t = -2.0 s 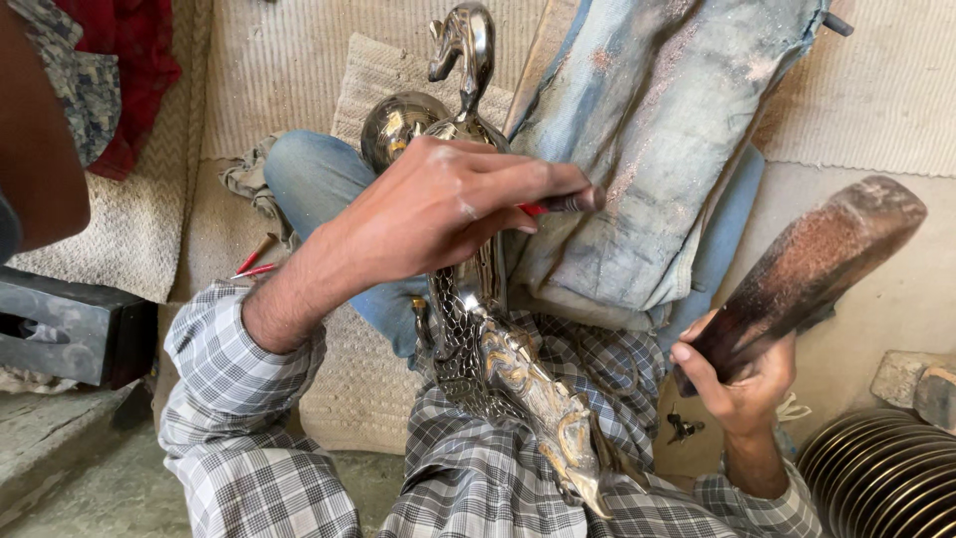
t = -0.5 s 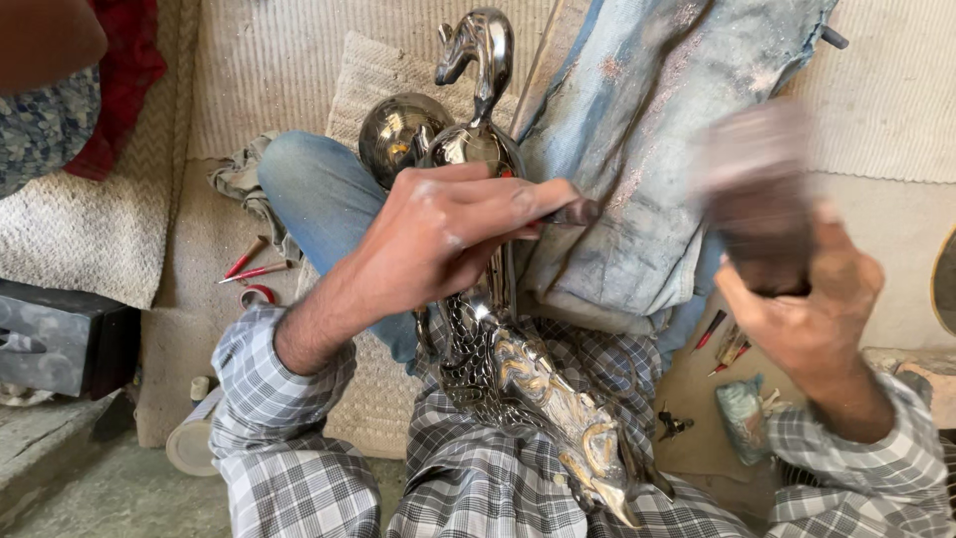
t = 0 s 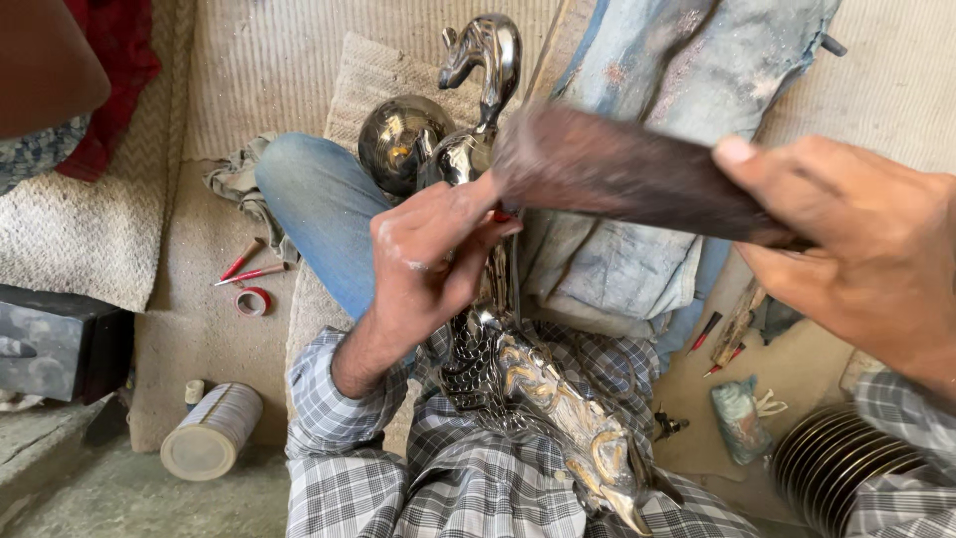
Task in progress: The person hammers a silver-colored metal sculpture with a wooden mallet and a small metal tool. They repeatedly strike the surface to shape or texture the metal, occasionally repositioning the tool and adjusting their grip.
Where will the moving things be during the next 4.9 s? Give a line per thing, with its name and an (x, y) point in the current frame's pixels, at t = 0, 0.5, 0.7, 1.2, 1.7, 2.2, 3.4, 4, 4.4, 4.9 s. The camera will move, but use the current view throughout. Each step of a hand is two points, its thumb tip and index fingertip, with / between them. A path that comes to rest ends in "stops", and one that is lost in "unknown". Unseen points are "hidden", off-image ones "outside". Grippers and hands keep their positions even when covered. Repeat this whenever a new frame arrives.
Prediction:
dark wooden mallet: (657, 179) (618, 101) (591, 164) (540, 198) (706, 185) (896, 308) (764, 273) (955, 419) (815, 256) (654, 188)
small metal chisel with red band: (503, 212) (458, 220) (468, 223) (500, 218) (539, 213) (568, 215) (594, 229) (595, 270) (576, 241) (512, 241)
left hand: (504, 216)/(513, 173) (478, 219)/(455, 201) (483, 224)/(465, 222) (473, 241)/(417, 228) (535, 214)/(548, 175) (547, 232)/(589, 186) (560, 240)/(632, 224) (534, 238)/(608, 247) (535, 230)/(584, 217) (514, 227)/(511, 200)
right hand: (741, 227)/(753, 133) (719, 197)/(685, 86) (762, 181)/(639, 113) (777, 205)/(602, 165) (736, 281)/(768, 182) (776, 293)/(840, 282) (743, 291)/(815, 274) (817, 298)/(875, 303) (809, 270)/(866, 228) (792, 228)/(720, 128)

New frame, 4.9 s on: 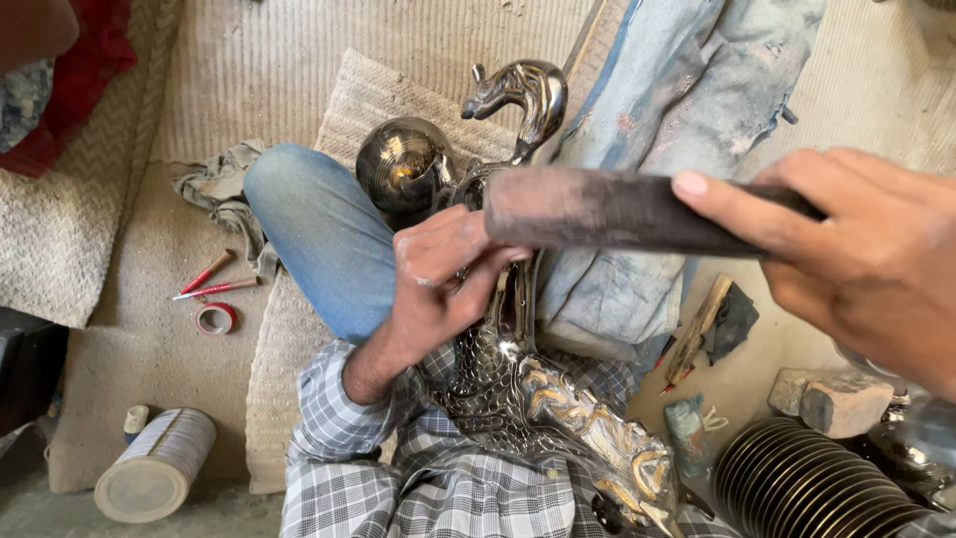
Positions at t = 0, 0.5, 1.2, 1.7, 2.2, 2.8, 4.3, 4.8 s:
dark wooden mallet: (650, 212) (508, 176) (682, 163) (632, 216) (610, 248) (625, 228) (642, 246) (642, 263)
small metal chisel with red band: (516, 257) (460, 255) (498, 221) (459, 224) hidden hidden (564, 234) (561, 232)
left hand: (522, 244)/(525, 218) (467, 256)/(428, 235) (508, 240)/(493, 188) (477, 225)/(461, 193) (471, 248)/(471, 219) (494, 239)/(506, 207) (502, 248)/(579, 211) (519, 242)/(579, 208)
right hand: (762, 250)/(713, 163) (721, 193)/(585, 138) (681, 255)/(748, 142) (682, 245)/(716, 212) (664, 262)/(662, 236) (660, 251)/(675, 214) (643, 301)/(685, 238) (645, 308)/(689, 254)

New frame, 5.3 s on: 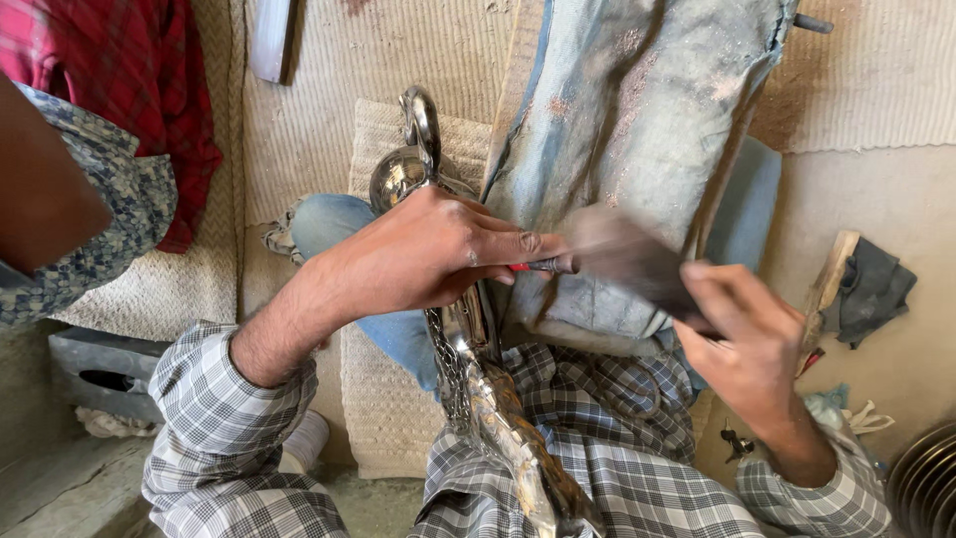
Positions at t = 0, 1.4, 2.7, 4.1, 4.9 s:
dark wooden mallet: (650, 272) (587, 200) (579, 222) (671, 188) (765, 239)
small metal chisel with red band: (538, 266) (414, 240) hidden (506, 208) (558, 257)
left hand: (492, 278)/(557, 239) (447, 247)/(405, 221) (448, 264)/(401, 240) (504, 237)/(515, 184) (515, 261)/(572, 224)
right hand: (678, 310)/(715, 264) (702, 224)/(624, 181) (709, 220)/(603, 197) (742, 245)/(719, 156) (782, 272)/(810, 214)

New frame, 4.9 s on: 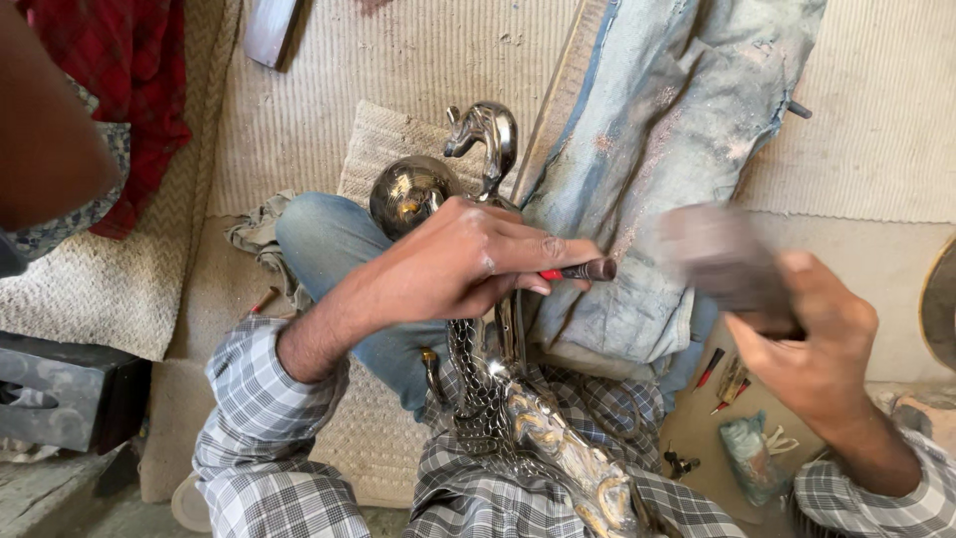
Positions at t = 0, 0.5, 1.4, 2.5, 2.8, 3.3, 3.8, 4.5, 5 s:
dark wooden mallet: (732, 272) (800, 174) (587, 210) (728, 163) (797, 245) (921, 427) (757, 308) (759, 197) (606, 231)
small metal chisel with red band: (572, 272) (527, 258) hidden (534, 240) (602, 271) (613, 302) (605, 295) (537, 265) (500, 284)
left hand: (523, 274)/(596, 242) (519, 271)/(528, 238) (485, 268)/(444, 245) (531, 260)/(541, 215) (569, 296)/(627, 248) (572, 307)/(649, 285) (559, 288)/(631, 274) (536, 282)/(534, 236) (514, 281)/(487, 252)
right hand: (739, 301)/(777, 253) (763, 260)/(757, 189) (744, 218)/(643, 149) (760, 253)/(783, 132) (739, 303)/(823, 229) (789, 336)/(855, 335) (791, 308)/(833, 282) (806, 278)/(783, 165) (771, 233)/(617, 176)

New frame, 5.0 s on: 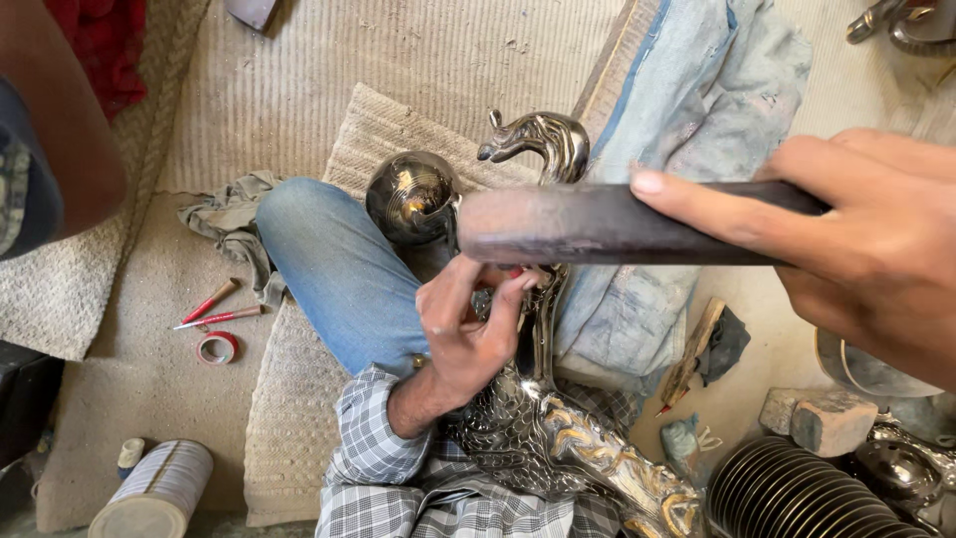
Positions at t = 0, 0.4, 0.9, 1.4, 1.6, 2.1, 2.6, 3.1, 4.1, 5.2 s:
dark wooden mallet: (635, 224) (627, 226) (613, 235) (461, 202) (529, 189) (618, 175) (763, 240) (749, 320) (799, 198) (482, 125)
small metal chisel with red band: (511, 271) (504, 272) (497, 274) (490, 275) (506, 265) (504, 246) (611, 271) (602, 298) (576, 256) (462, 250)
left hand: (522, 269)/(503, 237) (520, 282)/(485, 268) (516, 283)/(483, 266) (507, 266)/(459, 248) (517, 265)/(476, 250) (529, 261)/(498, 223) (580, 285)/(626, 250) (570, 294)/(636, 278) (552, 265)/(590, 234) (487, 254)/(469, 235)
right hand: (772, 237)/(673, 170) (771, 236)/(650, 183) (758, 233)/(597, 204) (689, 205)/(544, 146) (719, 197)/(560, 153) (784, 209)/(653, 125) (827, 287)/(836, 207) (817, 317)/(825, 305) (805, 278)/(763, 198) (700, 177)/(606, 90)

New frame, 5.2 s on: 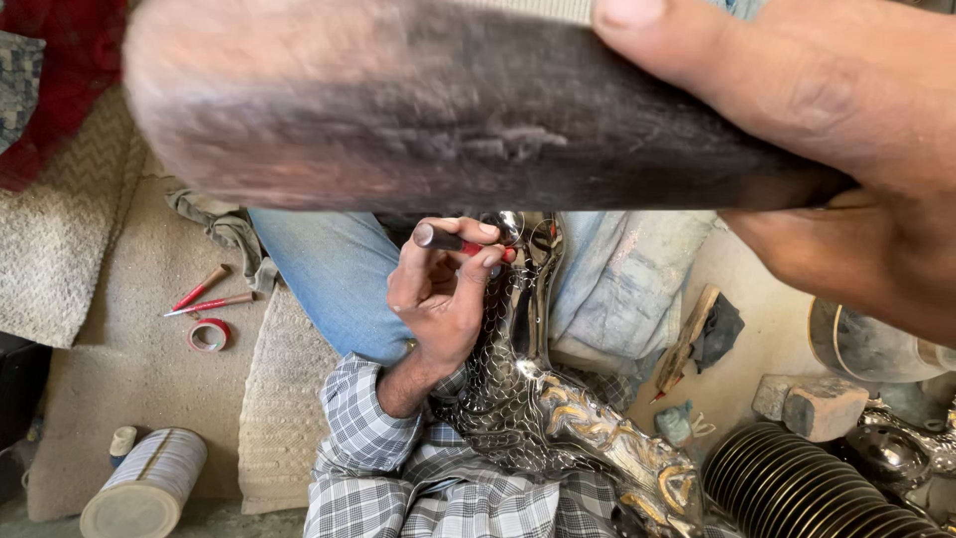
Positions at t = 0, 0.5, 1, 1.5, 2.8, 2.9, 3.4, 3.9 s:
dark wooden mallet: (478, 112) (584, 148) (896, 300) (771, 392) hidden hidden (667, 306) (667, 306)
small metal chisel with red band: (460, 244) (491, 217) (580, 266) (587, 296) hidden hidden hidden hidden
silver metal horse sculpture: (511, 344) (511, 344) (511, 344) (511, 344) (517, 278) (542, 273) (608, 237) (610, 241)
left hand: (485, 248)/(468, 229) (503, 229)/(491, 191) (522, 248)/(597, 246) (523, 258)/(610, 271) (435, 82)/(406, 122) (494, 59)/(430, 97) (663, 57)/(584, 40) (678, 67)/(684, 73)
right hand: (703, 167)/(606, 74) (756, 182)/(637, 102) (773, 295)/(859, 265) (753, 298)/(782, 292) (620, 469)/(603, 405) (632, 443)/(605, 417) (620, 377)/(583, 368) (594, 370)/(593, 361)

